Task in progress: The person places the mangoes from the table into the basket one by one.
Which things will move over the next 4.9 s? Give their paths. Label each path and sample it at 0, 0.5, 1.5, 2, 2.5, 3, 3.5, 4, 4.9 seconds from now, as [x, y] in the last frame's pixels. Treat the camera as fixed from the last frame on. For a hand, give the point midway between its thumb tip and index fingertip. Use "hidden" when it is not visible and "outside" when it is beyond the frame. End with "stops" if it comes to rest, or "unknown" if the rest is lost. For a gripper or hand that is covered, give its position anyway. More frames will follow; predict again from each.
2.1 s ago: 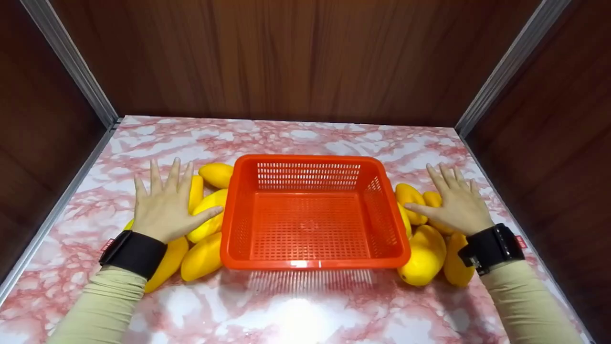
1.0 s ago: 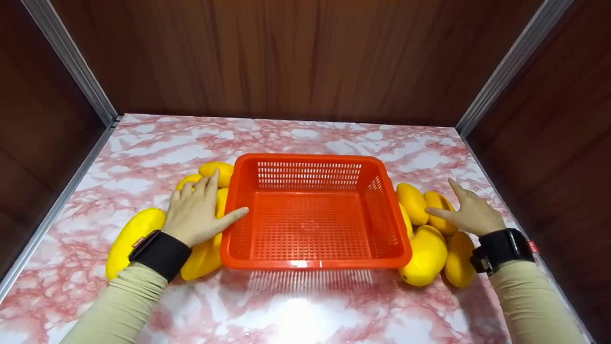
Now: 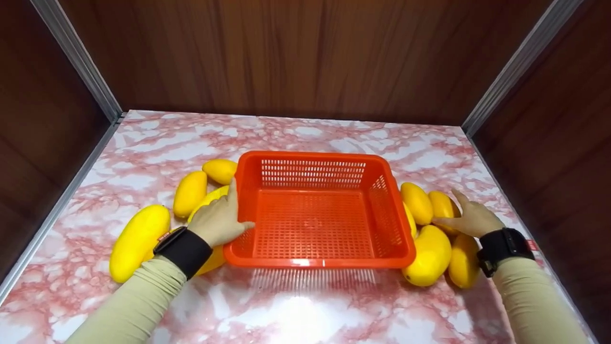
small yellow mango: [444, 210] [444, 210] [443, 210] [445, 210] [448, 208] [451, 204] [450, 200] [447, 198] [445, 190]

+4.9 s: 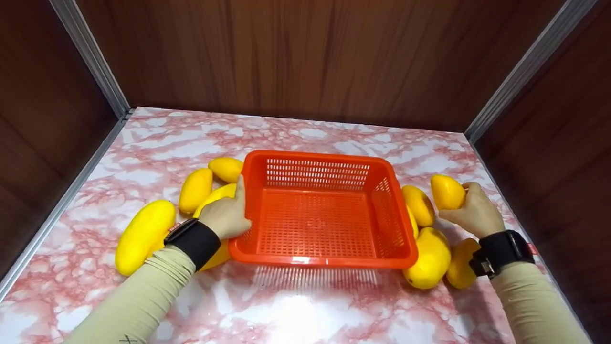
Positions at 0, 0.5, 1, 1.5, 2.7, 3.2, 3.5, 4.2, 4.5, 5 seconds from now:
small yellow mango: [448, 194] [447, 187] [439, 182] [427, 179] [385, 174] [372, 169] [361, 170] [342, 176] [335, 179] [324, 185]
right hand: [453, 196] [451, 189] [444, 183] [433, 179] [391, 168] [378, 164] [368, 165] [349, 173] [343, 176] [332, 182]

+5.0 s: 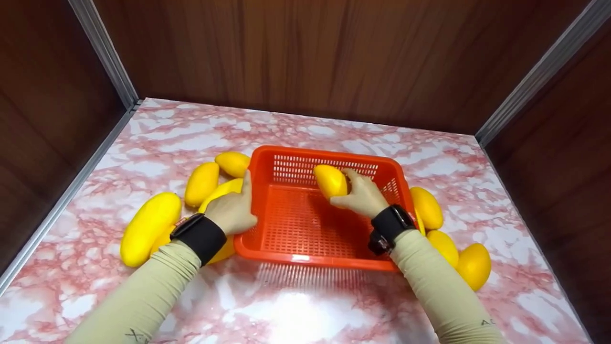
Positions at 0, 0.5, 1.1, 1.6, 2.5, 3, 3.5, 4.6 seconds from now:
small yellow mango: [331, 183] [318, 189] [311, 192] [311, 195] stops
right hand: [340, 181] [327, 186] [320, 188] [319, 191] [317, 191] [329, 176] [349, 168] [395, 159]

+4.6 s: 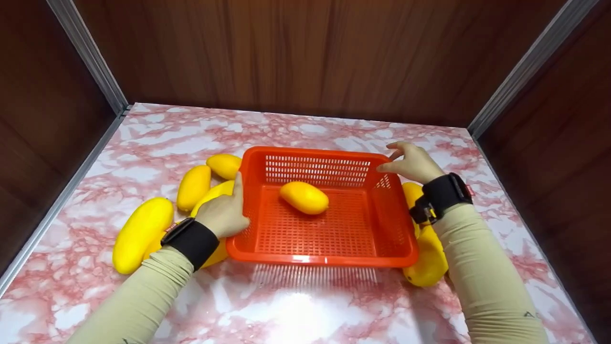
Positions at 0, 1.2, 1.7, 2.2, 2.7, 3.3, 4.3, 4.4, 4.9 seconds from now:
right hand: [387, 154] [408, 162] [410, 168] [411, 173] [415, 179] [418, 185] stops

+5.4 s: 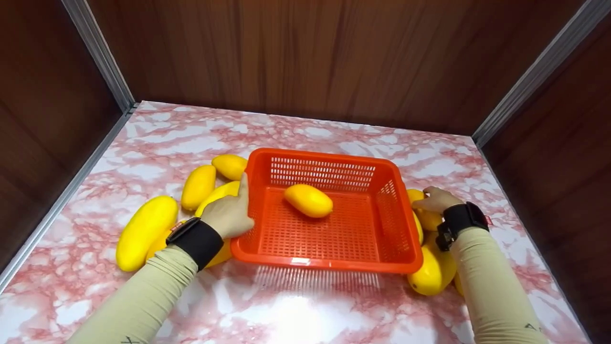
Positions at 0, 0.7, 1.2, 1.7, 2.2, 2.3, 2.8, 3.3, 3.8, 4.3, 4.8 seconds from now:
small yellow mango: [425, 209] [424, 208] [425, 203] [426, 199] [427, 196] [427, 195] [430, 189] [425, 183] [420, 177] [405, 170] [387, 168]
right hand: [422, 195] [424, 192] [425, 189] [426, 186] [427, 181] [427, 180] [431, 172] [425, 165] [420, 160] [406, 152] [387, 152]

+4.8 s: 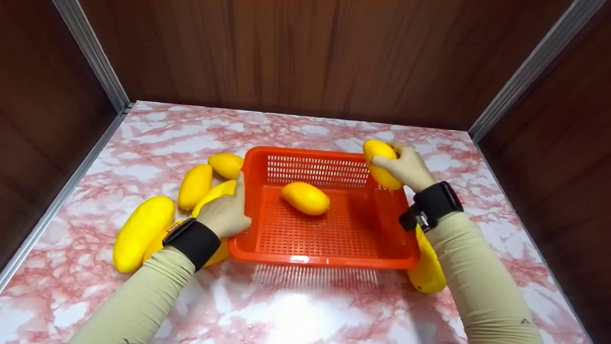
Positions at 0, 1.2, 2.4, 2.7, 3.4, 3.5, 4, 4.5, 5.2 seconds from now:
small yellow mango: [383, 164] [348, 185] [337, 195] stops
right hand: [383, 149] [347, 171] [338, 184] [338, 186] [337, 188] [337, 188] [338, 188] [338, 186] [351, 170]

